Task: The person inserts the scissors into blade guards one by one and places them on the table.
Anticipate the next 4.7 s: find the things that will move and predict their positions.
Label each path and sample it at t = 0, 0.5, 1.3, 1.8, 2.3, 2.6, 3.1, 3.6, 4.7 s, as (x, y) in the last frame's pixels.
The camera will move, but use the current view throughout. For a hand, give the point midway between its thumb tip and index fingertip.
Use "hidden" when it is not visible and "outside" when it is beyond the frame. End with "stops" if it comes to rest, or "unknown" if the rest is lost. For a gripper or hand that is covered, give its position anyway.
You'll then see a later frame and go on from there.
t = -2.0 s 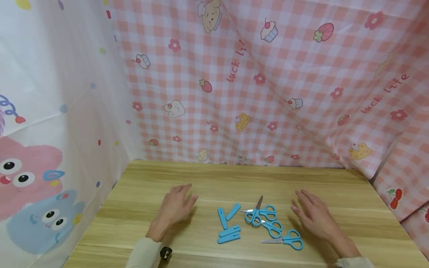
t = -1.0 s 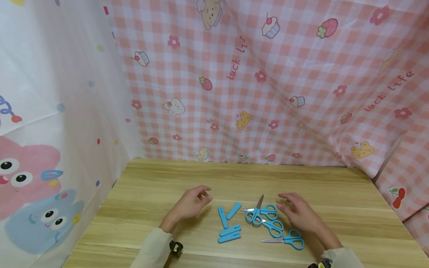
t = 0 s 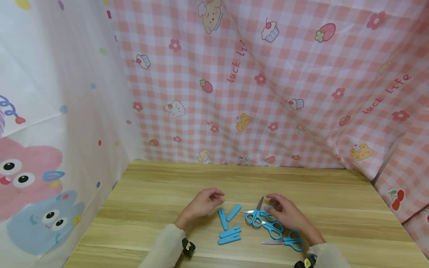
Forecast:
blue-handled scissors: (257, 212) (257, 212) (257, 212) (256, 212) (256, 210) (258, 210) (260, 209) (261, 209) (264, 205)
left hand: (223, 195) (228, 198) (234, 205) stops
right hand: (261, 198) (258, 201) (257, 198) (255, 197) (253, 194) (253, 195) (254, 197) (255, 198) (256, 194)

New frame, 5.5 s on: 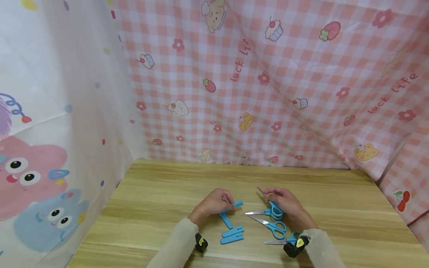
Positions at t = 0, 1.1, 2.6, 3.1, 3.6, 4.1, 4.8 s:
right hand: (262, 191) (264, 189) (266, 196) (266, 198) (266, 201) (264, 203) (263, 206)

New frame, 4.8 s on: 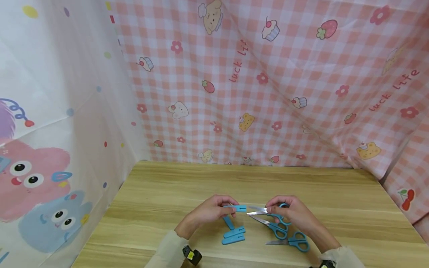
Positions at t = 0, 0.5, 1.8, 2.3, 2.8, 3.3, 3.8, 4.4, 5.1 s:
blue-handled scissors: (269, 210) (268, 211) (264, 212) (263, 212) (262, 213) (260, 211) stops
right hand: (263, 205) (262, 206) (260, 206) (258, 205) (257, 205) stops

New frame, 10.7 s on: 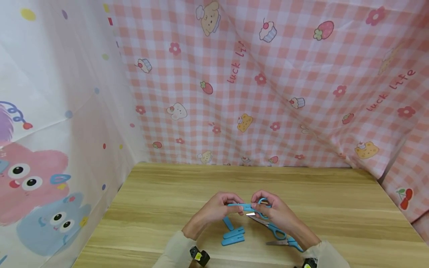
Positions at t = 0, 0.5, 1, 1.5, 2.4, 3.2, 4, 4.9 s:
blue-handled scissors: (253, 208) (252, 206) (252, 202) (252, 200) (251, 191) (252, 186) stops
blue blade guard: (241, 207) (241, 205) (241, 201) (241, 198) (241, 190) (242, 186) stops
left hand: (242, 204) (242, 202) (242, 197) (241, 193) (237, 184) (234, 180) stops
right hand: (248, 200) (250, 199) (250, 195) (250, 193) (252, 185) (255, 179) stops

